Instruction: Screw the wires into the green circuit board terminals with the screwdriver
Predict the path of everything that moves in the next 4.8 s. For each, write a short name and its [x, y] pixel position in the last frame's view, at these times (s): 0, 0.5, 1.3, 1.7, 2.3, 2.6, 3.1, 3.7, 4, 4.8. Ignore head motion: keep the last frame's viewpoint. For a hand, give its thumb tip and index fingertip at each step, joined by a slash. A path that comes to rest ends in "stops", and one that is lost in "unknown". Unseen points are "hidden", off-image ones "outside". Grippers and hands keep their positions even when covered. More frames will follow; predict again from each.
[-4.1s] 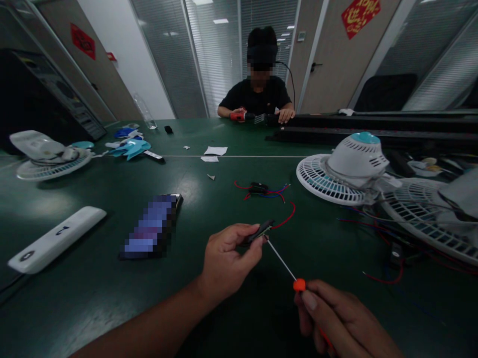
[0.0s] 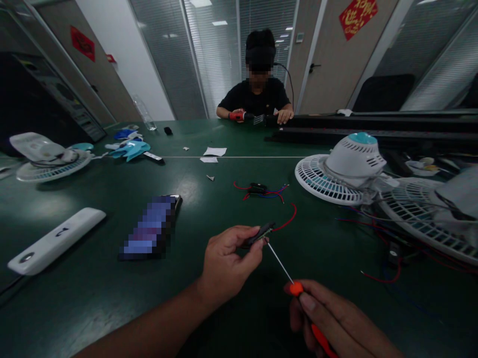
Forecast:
orange and black screwdriver: hidden [294, 293] [295, 298] [296, 297] [296, 299] [298, 296] [294, 246] [282, 227] [283, 207] [277, 191]
small circuit board with wires: [259, 235] [259, 235] [261, 237] [262, 237] [263, 238] [260, 235] [261, 236] [256, 230] [244, 211] [234, 207]
left hand: [261, 245]/[261, 232] [261, 245]/[262, 233] [263, 247]/[264, 235] [263, 247]/[264, 236] [264, 247]/[265, 236] [263, 244]/[262, 233] [263, 242]/[264, 234] [260, 238]/[264, 229] [247, 219]/[248, 207] [238, 211]/[239, 202]

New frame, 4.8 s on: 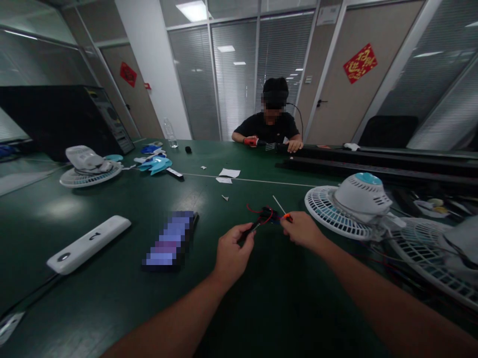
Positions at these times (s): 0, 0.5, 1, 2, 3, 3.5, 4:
orange and black screwdriver: [288, 218] [302, 235] hidden hidden [372, 281] [399, 283] [370, 264]
small circuit board with wires: [250, 231] [273, 242] [271, 218] stops
left hand: [252, 234]/[253, 226] [268, 248]/[276, 243] [268, 223]/[275, 219] [265, 222]/[272, 220] [284, 275]/[276, 282] stops
right hand: [276, 223]/[276, 219] [284, 238]/[282, 232] unknown

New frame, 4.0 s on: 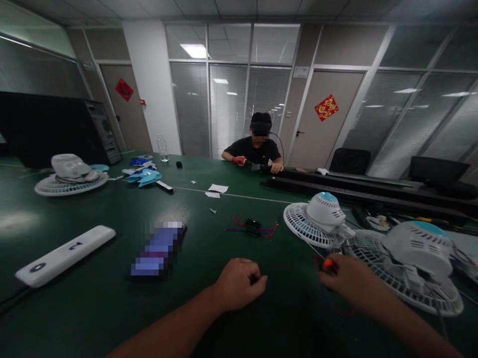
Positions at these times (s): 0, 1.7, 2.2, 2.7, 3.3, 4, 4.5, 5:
orange and black screwdriver: [329, 264] hidden hidden [273, 286] [284, 278] [285, 290] stops
small circuit board with wires: hidden [235, 256] [236, 262] [237, 263] [240, 267] stops
left hand: [265, 279]/[258, 287] [240, 238]/[242, 258] [242, 242]/[244, 263] [246, 243]/[245, 265] [245, 246]/[243, 266] [249, 249]/[247, 279] stops

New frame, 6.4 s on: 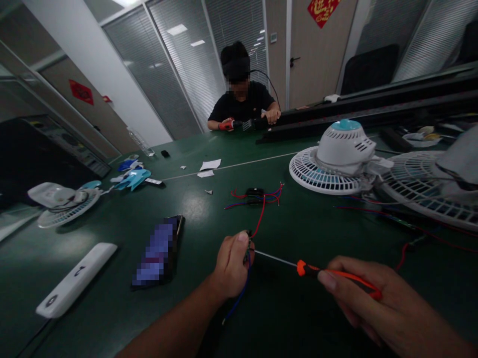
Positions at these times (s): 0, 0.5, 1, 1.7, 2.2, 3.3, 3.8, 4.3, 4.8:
orange and black screwdriver: [302, 268] [303, 277] stops
left hand: [246, 228]/[252, 263] [249, 232]/[250, 263] [247, 237]/[249, 266] [248, 238]/[253, 267] [248, 235]/[253, 264] stops
right hand: [309, 274]/[335, 308] [319, 273]/[313, 308] [315, 278]/[317, 311] [313, 279]/[319, 311] [314, 278]/[319, 312] [309, 283]/[323, 315] [309, 286]/[342, 322] stops

